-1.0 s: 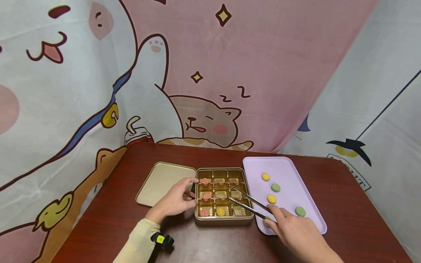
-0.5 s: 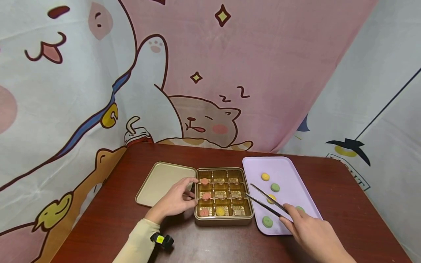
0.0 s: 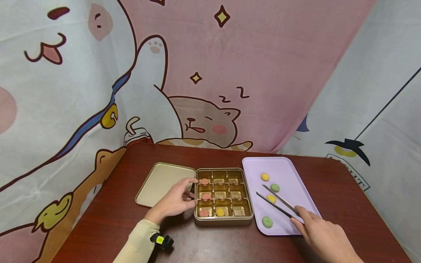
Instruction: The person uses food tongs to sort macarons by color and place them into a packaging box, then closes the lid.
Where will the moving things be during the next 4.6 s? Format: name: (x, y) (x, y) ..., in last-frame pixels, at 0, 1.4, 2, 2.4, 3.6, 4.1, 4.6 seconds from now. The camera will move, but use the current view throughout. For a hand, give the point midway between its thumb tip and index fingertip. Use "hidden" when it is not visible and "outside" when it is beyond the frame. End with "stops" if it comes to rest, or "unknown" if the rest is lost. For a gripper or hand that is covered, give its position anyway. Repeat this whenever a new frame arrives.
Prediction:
metal food tongs: (282, 204) (289, 214) (289, 214) (289, 214) (275, 199) (257, 198) (242, 197)
yellow macaron: (271, 199) (271, 199) (271, 199) (270, 199) (256, 185) (238, 186) (223, 187)
right hand: (300, 218) (306, 227) (305, 227) (305, 227) (292, 211) (271, 207) (259, 205)

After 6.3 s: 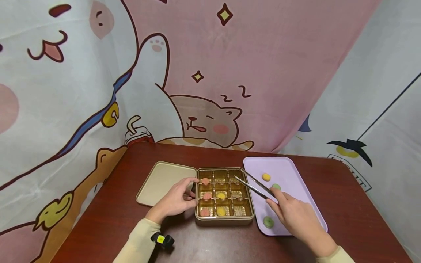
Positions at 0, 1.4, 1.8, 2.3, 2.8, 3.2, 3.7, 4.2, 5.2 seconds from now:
metal food tongs: (257, 188) (280, 186) (280, 186) (280, 187) (280, 187) (280, 186) (279, 183) (271, 180) (238, 183)
yellow macaron: (266, 177) (266, 177) (266, 177) (266, 176) (266, 177) (265, 175) (264, 172) (256, 169) (223, 173)
right hand: (273, 197) (296, 198) (296, 200) (295, 199) (295, 199) (295, 198) (295, 196) (287, 192) (254, 192)

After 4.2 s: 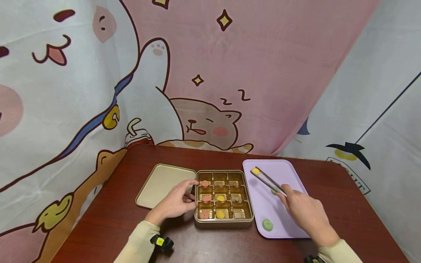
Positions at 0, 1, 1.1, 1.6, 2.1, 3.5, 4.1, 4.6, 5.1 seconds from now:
metal food tongs: (270, 183) (237, 185) (237, 185) (238, 184) (245, 185) (288, 199) (292, 203) stops
yellow macaron: (255, 171) (222, 176) (221, 177) (219, 183) stops
right hand: (286, 195) (254, 195) (253, 194) (255, 194) (261, 195) (305, 211) (308, 217) stops

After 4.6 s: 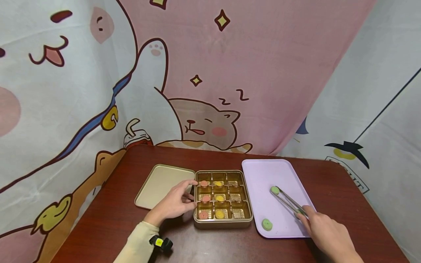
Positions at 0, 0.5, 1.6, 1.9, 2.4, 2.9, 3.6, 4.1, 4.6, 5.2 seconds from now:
metal food tongs: (291, 203) (291, 203) (290, 200) (289, 198) (282, 199) (273, 207) (262, 219) (267, 217) (275, 216) (290, 220)
green macaron: (275, 190) (275, 190) (273, 186) (272, 183) (264, 184) (253, 193) (243, 206) (238, 214) stops
right hand: (306, 217) (305, 218) (305, 215) (304, 212) (299, 213) (290, 220) (281, 233) (286, 230) (293, 228) (305, 235)

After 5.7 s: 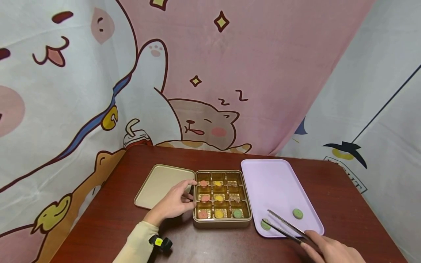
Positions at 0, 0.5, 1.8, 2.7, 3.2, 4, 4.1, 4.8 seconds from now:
metal food tongs: (290, 229) (290, 236) (287, 234) (287, 219) (276, 210) (258, 201) stops
green macaron: (266, 224) (266, 224) (266, 219) (264, 203) (255, 196) (239, 189) (239, 189) (233, 197)
right hand: (305, 245) (305, 252) (305, 250) (305, 233) (294, 223) (274, 211) stops

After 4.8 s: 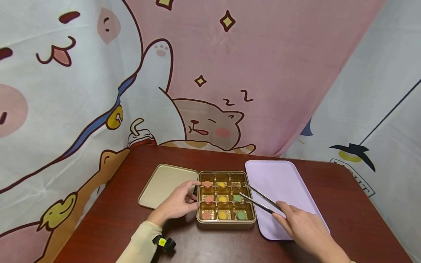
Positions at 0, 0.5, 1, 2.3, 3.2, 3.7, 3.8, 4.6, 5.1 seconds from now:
metal food tongs: (264, 202) (270, 203) (284, 206) (318, 224) (323, 232) (320, 231) (319, 231) (308, 220) (292, 209)
green macaron: (303, 216) (303, 216) (303, 216) (303, 216) (303, 216) (300, 214) (299, 213) (288, 203) (273, 193)
right hand: (279, 212) (285, 213) (301, 220) (338, 241) (343, 247) (338, 246) (336, 246) (326, 235) (309, 222)

